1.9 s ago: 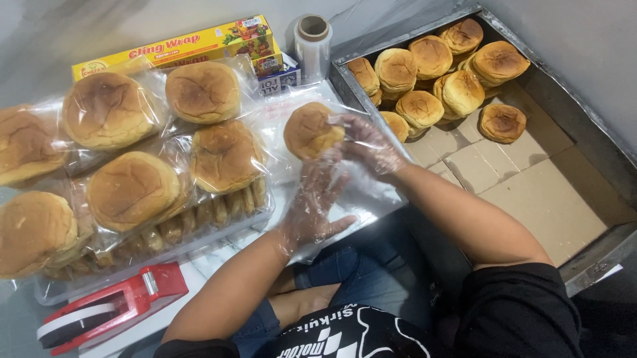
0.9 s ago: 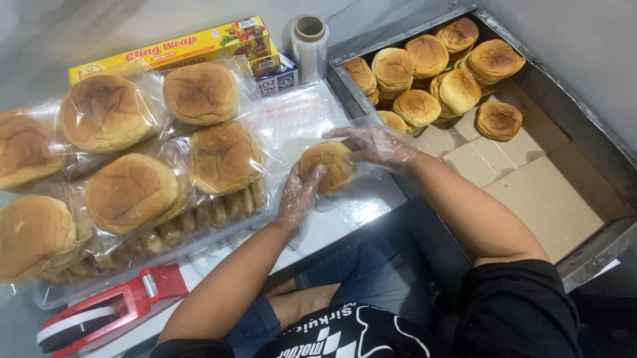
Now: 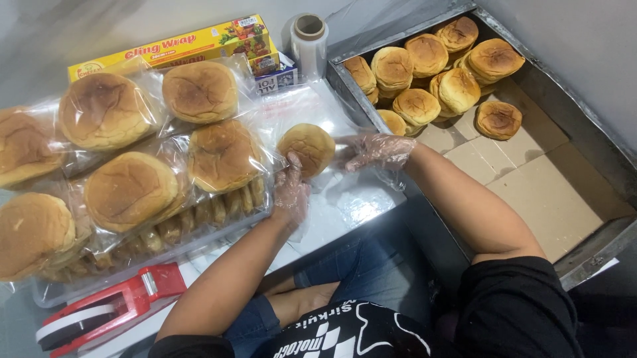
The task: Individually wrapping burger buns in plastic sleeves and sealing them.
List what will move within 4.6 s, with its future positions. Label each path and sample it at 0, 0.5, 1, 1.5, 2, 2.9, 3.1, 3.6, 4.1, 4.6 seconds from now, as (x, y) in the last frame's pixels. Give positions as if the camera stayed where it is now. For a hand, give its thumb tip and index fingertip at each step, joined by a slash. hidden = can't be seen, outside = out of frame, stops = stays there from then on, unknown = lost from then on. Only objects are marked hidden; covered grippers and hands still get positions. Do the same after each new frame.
golden burger bun in clear plastic sleeve: (306, 150) (338, 152) (329, 166) (336, 157) (340, 156) (335, 160) (335, 162) (323, 181) (333, 150) (324, 169)
left hand: (285, 141)/(292, 157) (327, 172)/(310, 144) (294, 154)/(308, 138) (300, 156)/(308, 141) (299, 159)/(315, 153) (297, 164)/(313, 169) (299, 164)/(310, 171) (295, 164)/(304, 169) (313, 168)/(287, 141) (338, 163)/(323, 148)
right hand: (345, 172)/(326, 140) (341, 114)/(331, 115) (344, 120)/(339, 122) (339, 120)/(339, 124) (348, 113)/(355, 128) (353, 134)/(358, 137) (358, 136)/(358, 130) (321, 185)/(308, 160) (336, 152)/(337, 139) (326, 160)/(316, 145)

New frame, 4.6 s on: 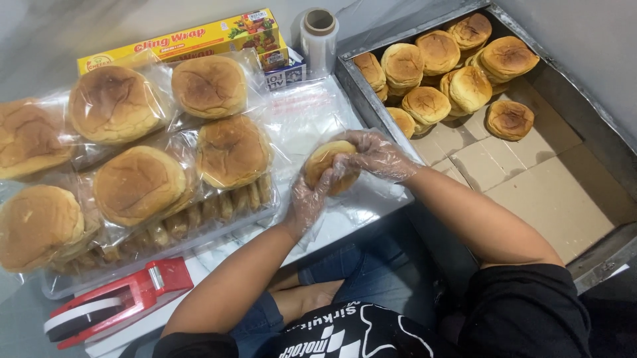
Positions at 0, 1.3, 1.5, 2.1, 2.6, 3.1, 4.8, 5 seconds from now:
golden burger bun in clear plastic sleeve: (331, 167) (346, 190) (357, 200) (61, 306) outside (117, 185) (143, 166) (143, 166)
left hand: (346, 162)/(331, 146) (358, 180)/(346, 175) (367, 197)/(355, 184) (57, 316)/(12, 291) outside (116, 217)/(105, 202) (337, 191)/(341, 181) (347, 162)/(339, 146)
right hand: (334, 158)/(324, 143) (371, 105)/(364, 104) (368, 96)/(359, 101) (363, 105)/(358, 101) (360, 108)/(355, 106) (359, 108)/(354, 106) (359, 113)/(354, 116) (360, 112)/(355, 115)

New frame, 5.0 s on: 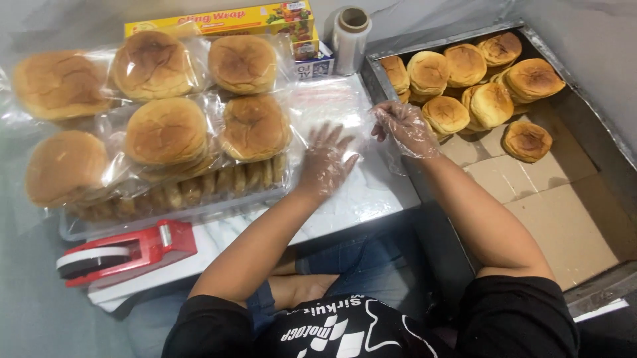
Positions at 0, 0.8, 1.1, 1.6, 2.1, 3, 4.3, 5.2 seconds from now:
clear plastic sleeve: hidden (327, 118) (327, 118) (328, 122) (333, 123) (349, 133) (360, 158) (363, 169)
left hand: (357, 159)/(352, 142) (351, 164)/(342, 145) (349, 160)/(343, 153) (341, 153)/(339, 151) (335, 140)/(331, 139) (349, 146)/(312, 112) (346, 142)/(338, 144) (347, 148)/(348, 155)
right hand: (378, 111)/(372, 114) (379, 112)/(373, 116) (379, 111)/(373, 115) (379, 111)/(374, 115) (370, 120)/(366, 120) (375, 119)/(382, 99) (370, 122)/(375, 116) (388, 123)/(383, 130)

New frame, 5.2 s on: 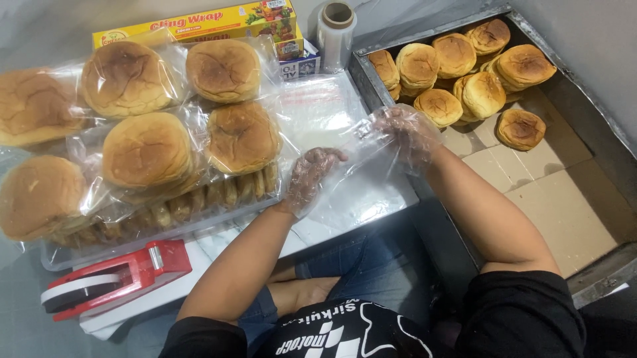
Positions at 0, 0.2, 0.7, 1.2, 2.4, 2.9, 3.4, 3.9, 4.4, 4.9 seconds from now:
clear plastic sleeve: (356, 172) (362, 180) (361, 183) (363, 190) (366, 174) (354, 165) (366, 126) (359, 121) (350, 108) (319, 121)
left hand: (338, 150)/(340, 156) (336, 156)/(329, 169) (340, 146)/(344, 152) (330, 140)/(333, 139) (327, 149)/(322, 116) (370, 193)/(345, 135) (369, 185)/(336, 134) (358, 171)/(350, 166) (349, 154)/(336, 144) (336, 157)/(329, 154)
right hand: (379, 120)/(374, 128) (378, 120)/(387, 134) (381, 143)/(385, 119) (358, 166)/(360, 160) (344, 164)/(329, 146) (330, 154)/(318, 125) (335, 140)/(339, 101) (343, 133)/(342, 98) (339, 147)/(331, 110) (332, 163)/(313, 133)

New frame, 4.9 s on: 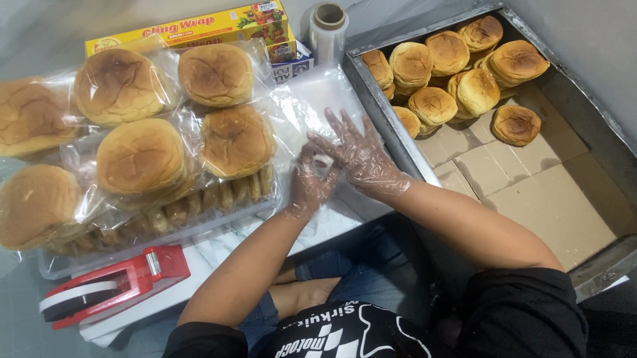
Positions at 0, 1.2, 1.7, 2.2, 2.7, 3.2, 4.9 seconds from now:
clear plastic sleeve: (314, 124) (361, 150) (360, 140) (348, 160) (346, 164) (343, 154) (349, 141)
left hand: (332, 160)/(325, 156) (355, 181)/(344, 174) (339, 172)/(321, 133) (324, 161)/(304, 126) (317, 155)/(293, 123) (327, 155)/(294, 121) (320, 150)/(316, 125)
right hand: (328, 166)/(308, 137) (330, 142)/(339, 99) (325, 153)/(310, 125) (336, 156)/(322, 142) (334, 168)/(330, 164) (350, 131)/(338, 126) (506, 118)/(539, 129)

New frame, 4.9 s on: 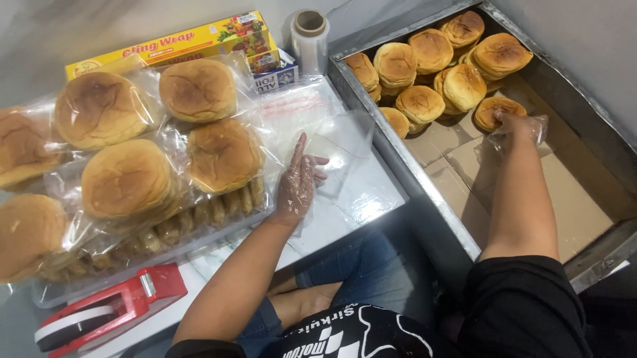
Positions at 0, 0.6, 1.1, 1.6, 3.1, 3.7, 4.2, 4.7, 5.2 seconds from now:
clear plastic sleeve: (336, 147) (338, 148) (337, 148) (337, 142) (322, 99) (374, 155) (339, 175) (331, 168) (325, 164)
dark-topped burger bun: (500, 114) (521, 72) (320, 231) (321, 173) (326, 106) (377, 148) (334, 169) (326, 166) (321, 160)
left hand: (308, 158)/(303, 133) (309, 158)/(304, 134) (309, 164)/(304, 141) (308, 161)/(299, 132) (348, 187)/(348, 151) (322, 168)/(302, 139) (329, 148)/(326, 141) (307, 161)/(311, 138) (306, 165)/(297, 135)
right hand: (494, 111)/(527, 120) (547, 70)/(516, 62) (324, 214)/(310, 189) (320, 164)/(335, 136) (339, 85)/(333, 88) (381, 131)/(365, 109) (364, 154)/(328, 129) (385, 75)/(377, 76) (352, 142)/(345, 117)

